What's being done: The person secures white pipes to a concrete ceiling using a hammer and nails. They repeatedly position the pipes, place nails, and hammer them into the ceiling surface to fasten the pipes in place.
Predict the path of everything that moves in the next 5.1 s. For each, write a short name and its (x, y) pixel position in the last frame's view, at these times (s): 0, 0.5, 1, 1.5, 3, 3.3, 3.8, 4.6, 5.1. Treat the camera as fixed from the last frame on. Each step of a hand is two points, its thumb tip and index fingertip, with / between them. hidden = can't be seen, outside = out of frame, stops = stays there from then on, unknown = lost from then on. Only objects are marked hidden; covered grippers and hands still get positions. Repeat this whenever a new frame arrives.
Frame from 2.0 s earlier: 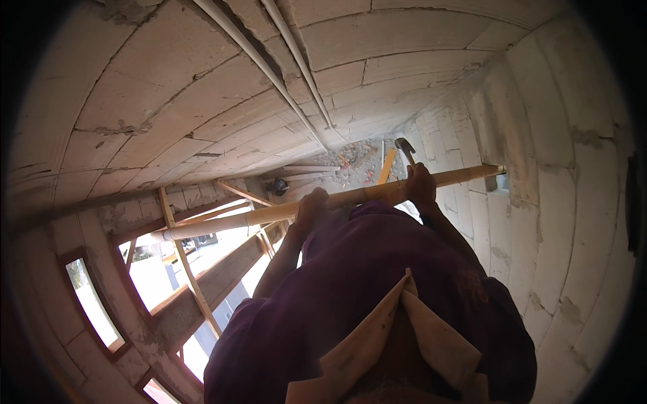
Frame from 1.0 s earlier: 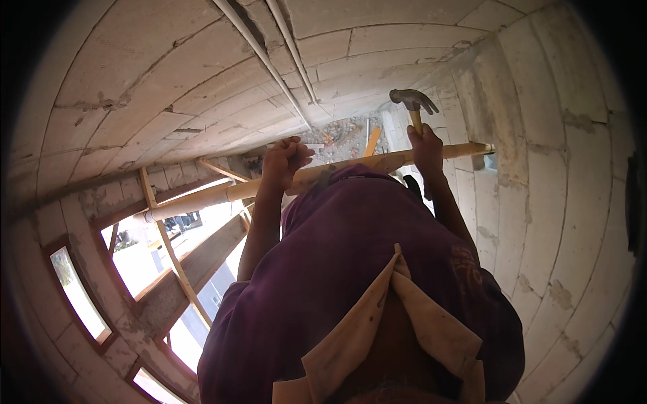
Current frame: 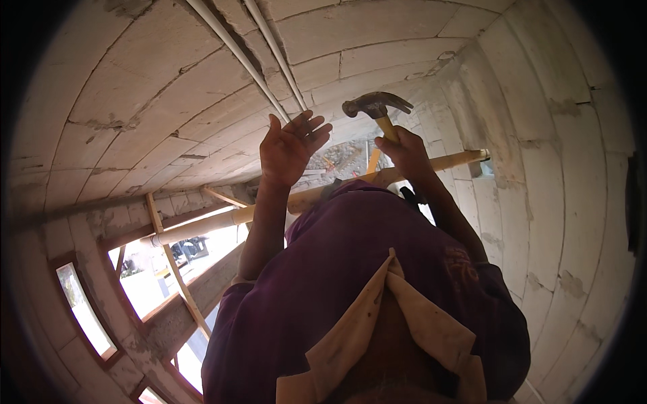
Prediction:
claw hammer with yellow handle: (387, 128) (347, 131) (348, 126) (355, 120) (362, 117) (373, 112) (411, 108) (408, 109) (408, 50)
left hand: (275, 115)/(311, 114) (322, 126)/(336, 124) (332, 127)/(344, 128) (324, 128)/(326, 119) (351, 141)/(352, 135) (349, 133)/(350, 125) unknown
right hand: (377, 139)/(384, 141) (335, 144)/(347, 139) (339, 140)/(347, 136) (348, 136)/(355, 137) (357, 139)/(362, 142) (364, 121)/(369, 133) (400, 115)/(406, 126) (402, 120)/(406, 125) (406, 69)/(399, 63)

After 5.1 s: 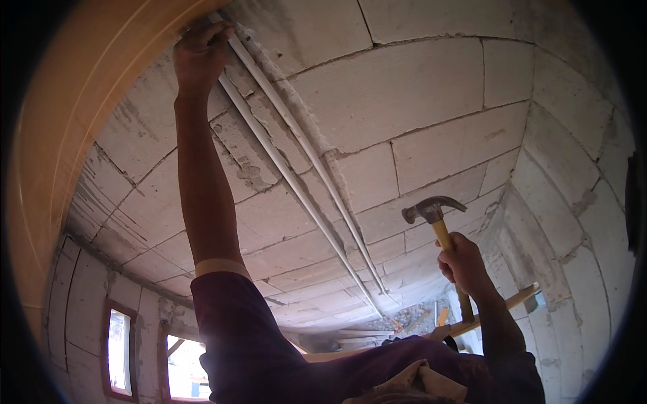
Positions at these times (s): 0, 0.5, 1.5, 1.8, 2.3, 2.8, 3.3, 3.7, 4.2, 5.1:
claw hammer with yellow handle: (444, 237) (375, 125) (284, 33) (287, 38) (280, 40) (280, 42) (297, 46) (286, 43) (281, 39) (291, 37)
left hand: (230, 30)/(229, 25) (229, 32)/(232, 27) (228, 39)/(237, 27) (228, 38)/(236, 27) (230, 35)/(236, 28) (233, 33)/(234, 25) (232, 39)/(221, 27) (229, 38)/(219, 27) (227, 37)/(221, 41) (210, 48)/(205, 54)
right hand: (442, 253)/(438, 248) (375, 140)/(370, 136) (283, 54)/(288, 41) (287, 58)/(291, 45) (285, 57)/(288, 45) (285, 57)/(291, 49) (298, 59)/(302, 55) (286, 57)/(291, 47) (280, 51)/(284, 46) (286, 55)/(289, 47)

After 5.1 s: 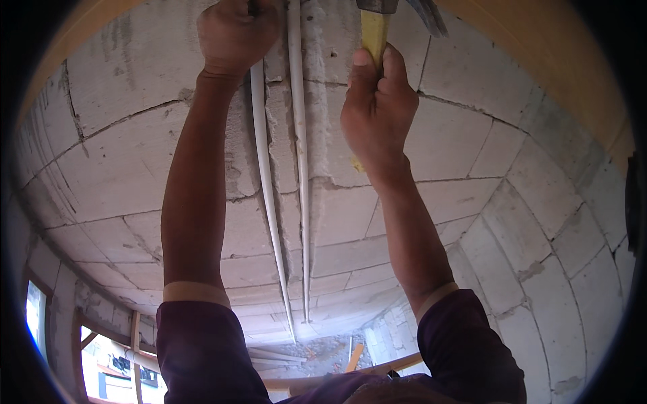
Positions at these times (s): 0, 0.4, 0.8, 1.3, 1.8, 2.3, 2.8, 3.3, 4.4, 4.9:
claw hammer with yellow handle: (373, 45) (368, 42) (360, 42) (376, 44) (361, 40) (352, 40) (360, 41) (342, 48) (394, 66) (454, 292)
left hand: (263, 5)/(257, 7) (260, 4)/(255, 7) (260, 3)/(255, 3) outside/(256, 3) outside/(253, 3) (259, 2)/(252, 5) (256, 2)/(250, 5) outside/(244, 4) (254, 1)/(253, 0) (299, 10)/outside
right hand: (356, 61)/(362, 54) (351, 56)/(355, 53) (340, 57)/(344, 55) (352, 51)/(354, 57) (342, 51)/(345, 57) (338, 53)/(340, 63) (340, 48)/(338, 67) (336, 55)/(334, 58) (381, 91)/(385, 76) (447, 297)/(444, 298)

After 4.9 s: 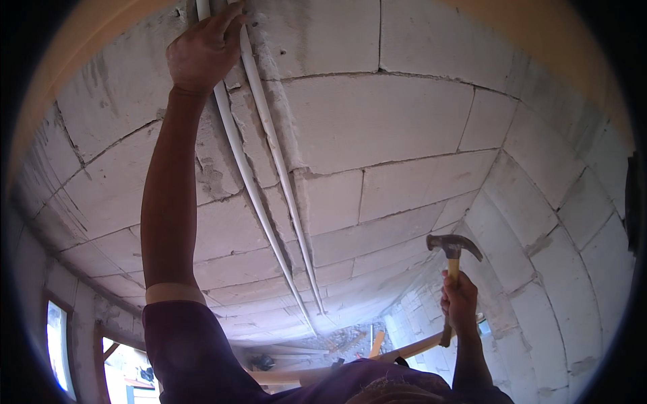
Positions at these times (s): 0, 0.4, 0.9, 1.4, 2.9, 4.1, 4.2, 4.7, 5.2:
claw hammer with yellow handle: (453, 271) (459, 317) (444, 326) (437, 324) (412, 328) (384, 354) (385, 352) (408, 332) (381, 320)
left hand: (246, 18)/(244, 5) (244, 113)/(235, 93) (260, 338)/(260, 348) (261, 353)/(269, 356) (302, 352)/(302, 355) (303, 375)/(302, 379) (301, 375)/(301, 378) (319, 331)/(320, 338) (370, 332)/(369, 339)
right hand: (445, 277)/(443, 278) (449, 320)/(451, 327) (433, 328)/(437, 335) (427, 325)/(430, 335) (409, 330)/(415, 331) (382, 354)/(386, 355) (384, 355)/(388, 356) (402, 338)/(406, 340) (372, 331)/(375, 329)

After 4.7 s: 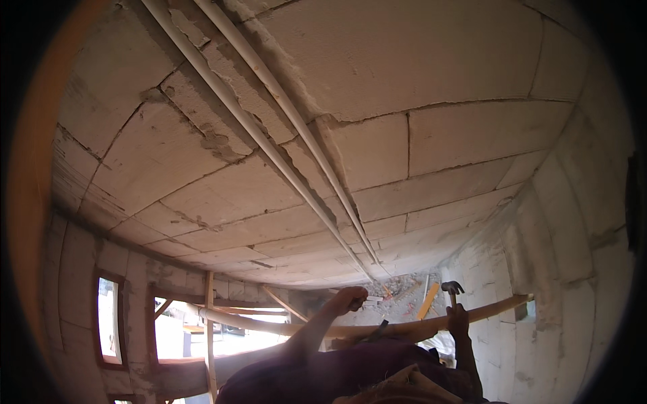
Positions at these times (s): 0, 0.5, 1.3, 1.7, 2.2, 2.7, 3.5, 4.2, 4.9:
claw hammer with yellow handle: (454, 302) (424, 291) (424, 299) (428, 298) (447, 296) (433, 304) (438, 295) (452, 300) (458, 308)
small metal nail: hidden hidden hidden (420, 323) (424, 315) (414, 320) (423, 311) (283, 164) (297, 118)
left hand: (361, 291)/(361, 299) (411, 303)/(408, 310) (413, 301)/(411, 313) (412, 307)/(411, 317) (409, 304)/(416, 308) (412, 315)/(415, 313) (414, 315)/(420, 310) (281, 166)/(276, 160) (294, 123)/(294, 118)
right hand: (447, 308)/(450, 311) (411, 303)/(416, 300) (414, 308)/(421, 308) (422, 306)/(423, 308) (438, 306)/(436, 311) (428, 311)/(427, 316) (430, 304)/(430, 310) (441, 305)/(442, 310) (448, 316)/(448, 318)

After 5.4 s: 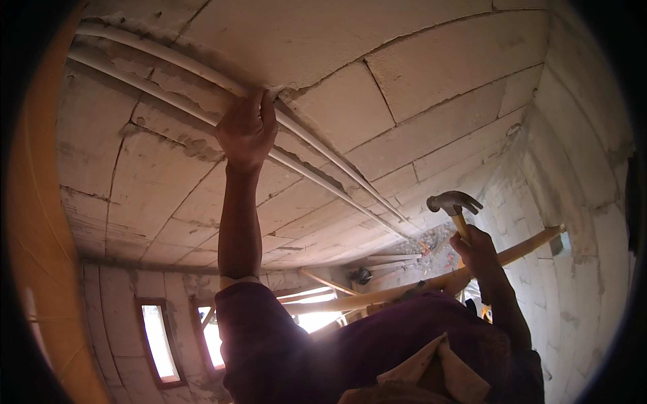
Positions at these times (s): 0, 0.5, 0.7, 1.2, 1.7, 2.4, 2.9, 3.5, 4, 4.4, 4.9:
claw hammer with yellow handle: (462, 228) (439, 207) (405, 185) (344, 141) (342, 135) (358, 131) (356, 120) (357, 126) (358, 127) (334, 118) (332, 117)
left hand: (265, 96)/(264, 90) (260, 103)/(260, 99) (261, 101)/(262, 97) (267, 101)/(265, 96) (270, 102)/(264, 95) (268, 100)/(266, 94) (267, 99)/(257, 85) (271, 99)/(218, 102) stops
right hand: (454, 239)/(458, 241) (435, 219)/(439, 219) (400, 198)/(402, 184) (342, 154)/(332, 131) (344, 150)/(323, 125) (349, 141)/(328, 121) (356, 138)/(334, 117) (357, 140)/(333, 120) (357, 141)/(327, 122) (338, 125)/(318, 116) (340, 125)/(320, 110)

